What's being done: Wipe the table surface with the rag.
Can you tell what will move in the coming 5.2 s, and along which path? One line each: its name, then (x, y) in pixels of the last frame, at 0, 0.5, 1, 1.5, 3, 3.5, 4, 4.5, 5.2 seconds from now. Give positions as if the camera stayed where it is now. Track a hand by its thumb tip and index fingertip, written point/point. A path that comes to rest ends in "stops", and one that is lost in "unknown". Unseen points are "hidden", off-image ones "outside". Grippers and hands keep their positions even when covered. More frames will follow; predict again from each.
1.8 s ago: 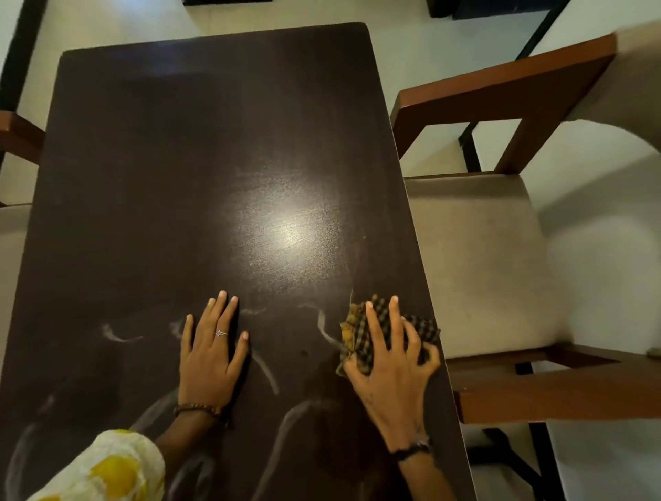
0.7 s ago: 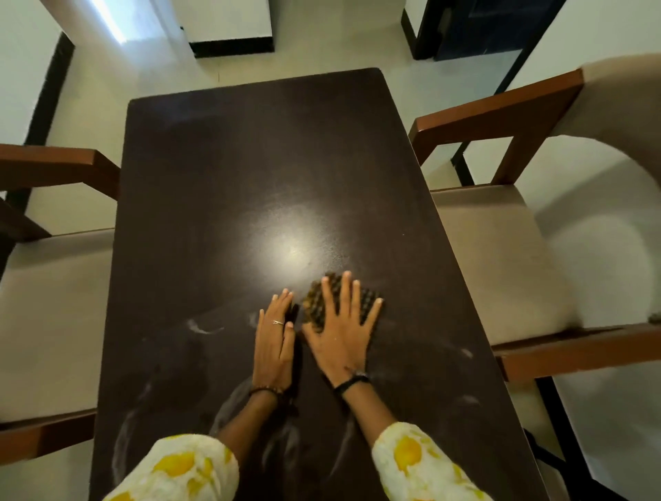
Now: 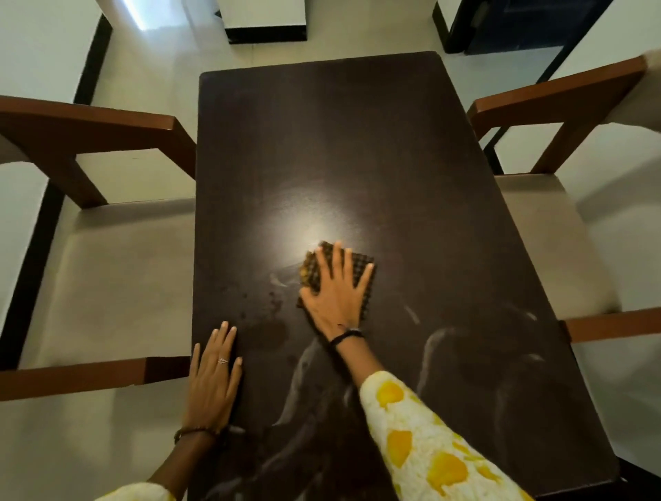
dark checkered rag: (337, 273) (420, 280) (240, 285) (276, 245) (273, 316) (290, 288) (344, 283) (450, 286) (444, 264)
left hand: (239, 359)/(230, 327) (230, 355)/(222, 327) (212, 355)/(201, 330) (213, 351)/(189, 329) (203, 354)/(185, 328) (211, 354)/(198, 327) (250, 368)/(226, 342) (379, 352)/(361, 318) (394, 356)/(374, 326)
right hand: (303, 287)/(319, 245) (391, 286)/(415, 253) (210, 312)/(211, 267) (247, 261)/(257, 223) (262, 346)/(242, 312) (271, 314)/(260, 277) (318, 300)/(320, 262) (431, 307)/(429, 267) (421, 277)/(421, 243)

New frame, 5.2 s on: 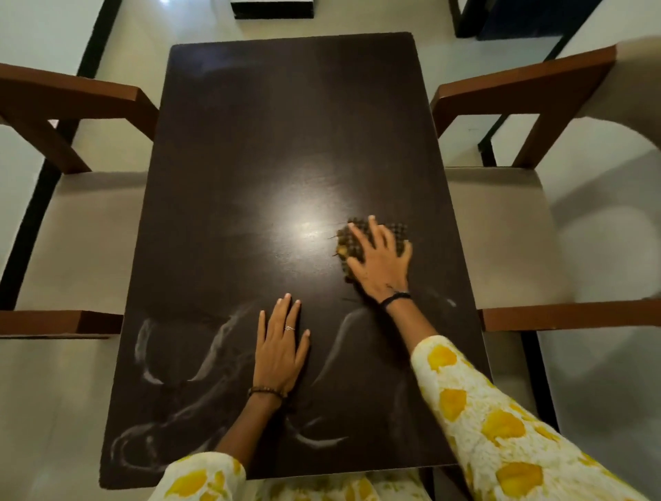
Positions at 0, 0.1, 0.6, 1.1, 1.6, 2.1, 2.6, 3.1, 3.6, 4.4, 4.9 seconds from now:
dark checkered rag: (372, 246) (420, 243) (435, 304) (443, 298) (436, 299) (343, 301) (303, 312) (323, 300) (176, 302) (155, 271) (162, 315)
left hand: (306, 328)/(296, 300) (332, 335)/(325, 304) (361, 345)/(355, 315) (360, 344)/(355, 313) (337, 337)/(333, 303) (213, 360)/(204, 333) (201, 365)/(195, 338) (148, 372)/(141, 351) (131, 377)/(124, 357) (124, 385)/(113, 360) (125, 385)/(114, 360)
right hand: (348, 257)/(352, 224) (396, 250)/(406, 217) (407, 318)/(418, 278) (417, 314)/(426, 271) (403, 302)/(431, 270) (323, 318)/(323, 278) (273, 332)/(277, 289) (299, 322)/(306, 282) (146, 331)/(146, 288) (134, 292)/(127, 256) (142, 348)/(141, 314)

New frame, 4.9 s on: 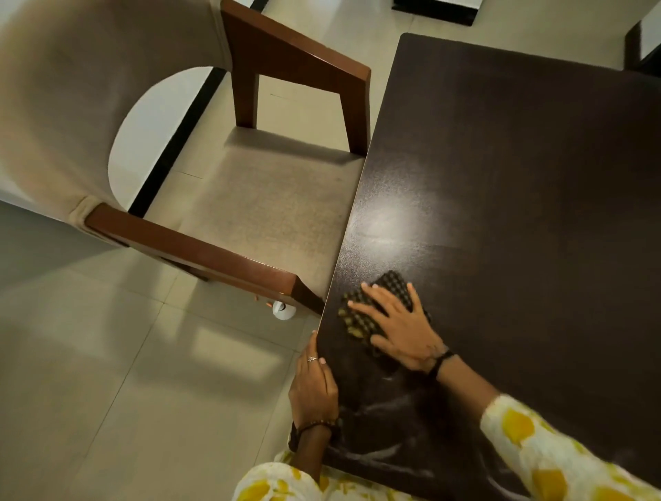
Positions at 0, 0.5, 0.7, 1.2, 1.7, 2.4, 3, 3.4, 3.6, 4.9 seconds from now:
dark checkered rag: (380, 307) (354, 311) (401, 335) (456, 337) (531, 348) (566, 391) outside outside outside (477, 404)
left hand: (322, 359)/(313, 330) (325, 360)/(313, 327) (333, 360)/(327, 327) (333, 359)/(327, 324) (429, 406)/(422, 369) (525, 449)/(491, 408) outside/(577, 459) outside/(594, 449) (569, 490)/(558, 450) (360, 423)/(348, 370)
right hand: (362, 334)/(352, 297) (332, 340)/(322, 302) (380, 365)/(372, 322) (422, 348)/(434, 308) (502, 357)/(514, 317) (547, 408)/(546, 364) (638, 486)/outside (655, 465)/outside outside (437, 400)/(467, 364)

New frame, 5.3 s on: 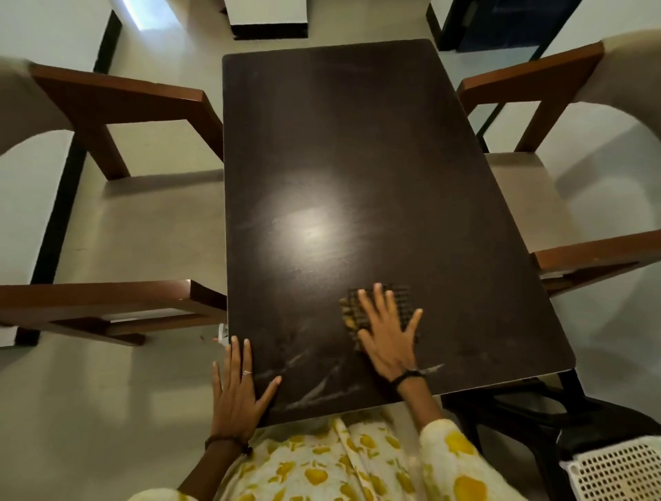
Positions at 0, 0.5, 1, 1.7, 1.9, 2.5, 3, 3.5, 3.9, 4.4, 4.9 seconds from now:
dark checkered rag: (378, 312) (290, 315) (296, 281) (307, 304) (273, 297) (274, 339) (397, 326) (515, 320) (556, 346) (565, 343) (553, 342)
left hand: (276, 374)/(245, 342) (277, 376)/(243, 342) (263, 389)/(222, 366) (261, 391)/(221, 366) (261, 392)/(222, 366) (263, 396)/(226, 374) (400, 386)/(372, 353) (495, 382)/(474, 345) (501, 384)/(485, 344) (472, 392)/(455, 353) (419, 400)/(409, 361)
right hand: (362, 327)/(365, 288) (266, 340)/(264, 299) (271, 300)/(268, 265) (299, 331)/(283, 312) (264, 327)/(240, 308) (276, 371)/(247, 363) (401, 355)/(372, 344) (510, 347)/(487, 325) (542, 373)/(528, 341) (545, 353)/(532, 322) (525, 351)/(525, 325)

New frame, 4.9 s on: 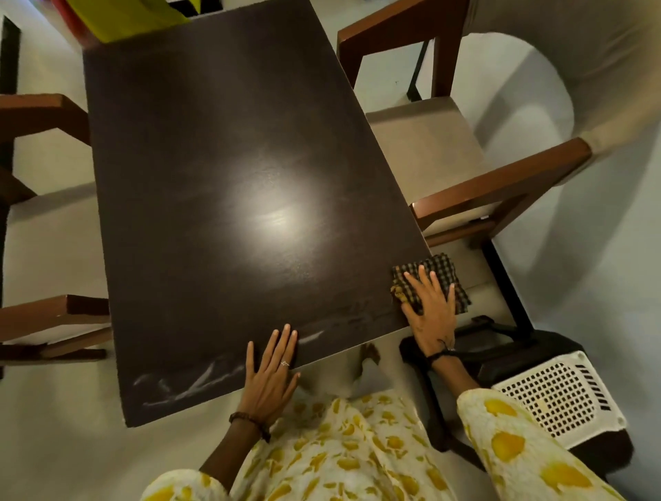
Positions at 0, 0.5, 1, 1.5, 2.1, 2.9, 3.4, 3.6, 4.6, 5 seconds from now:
dark checkered rag: (429, 286) (276, 343) (388, 315) (311, 344) (256, 366) (299, 349) (196, 383) (265, 363) (151, 398) (221, 392)
left hand: (299, 365)/(292, 330) (232, 386)/(226, 345) (227, 387)/(224, 347) (223, 388)/(222, 347) (185, 407)/(178, 366) (150, 425)/(141, 370) (124, 426)/(126, 360) (123, 409)/(116, 355) (80, 391)/(101, 349) (93, 396)/(104, 351)
right hand: (402, 300)/(406, 274) (244, 387)/(249, 352) (361, 321)/(379, 294) (289, 362)/(296, 327) (234, 410)/(245, 383) (274, 349)/(295, 325) (178, 394)/(190, 357) (244, 365)/(263, 337) (112, 470)/(119, 436) (201, 421)/(198, 391)

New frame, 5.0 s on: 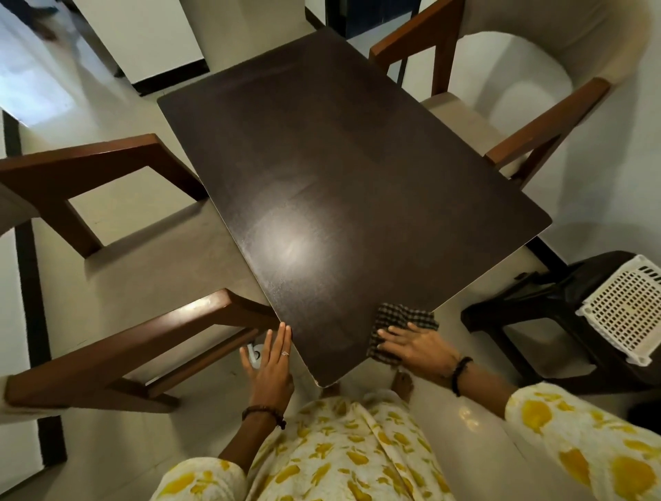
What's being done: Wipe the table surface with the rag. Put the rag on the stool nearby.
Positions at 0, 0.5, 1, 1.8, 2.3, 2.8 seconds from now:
dark checkered rag: (402, 331) (373, 331) (469, 273) (486, 257) (539, 216) (592, 219)
left hand: (277, 372)/(283, 325) (327, 398)/(318, 347) (406, 387)/(386, 335) (466, 310)/(461, 265) (511, 269)/(504, 234) (540, 257)/(541, 217)
right hand: (394, 359)/(377, 339) (363, 359)/(344, 344) (466, 299)/(442, 288) (487, 277)/(462, 271) (541, 233)/(516, 230) (593, 222)/(580, 207)

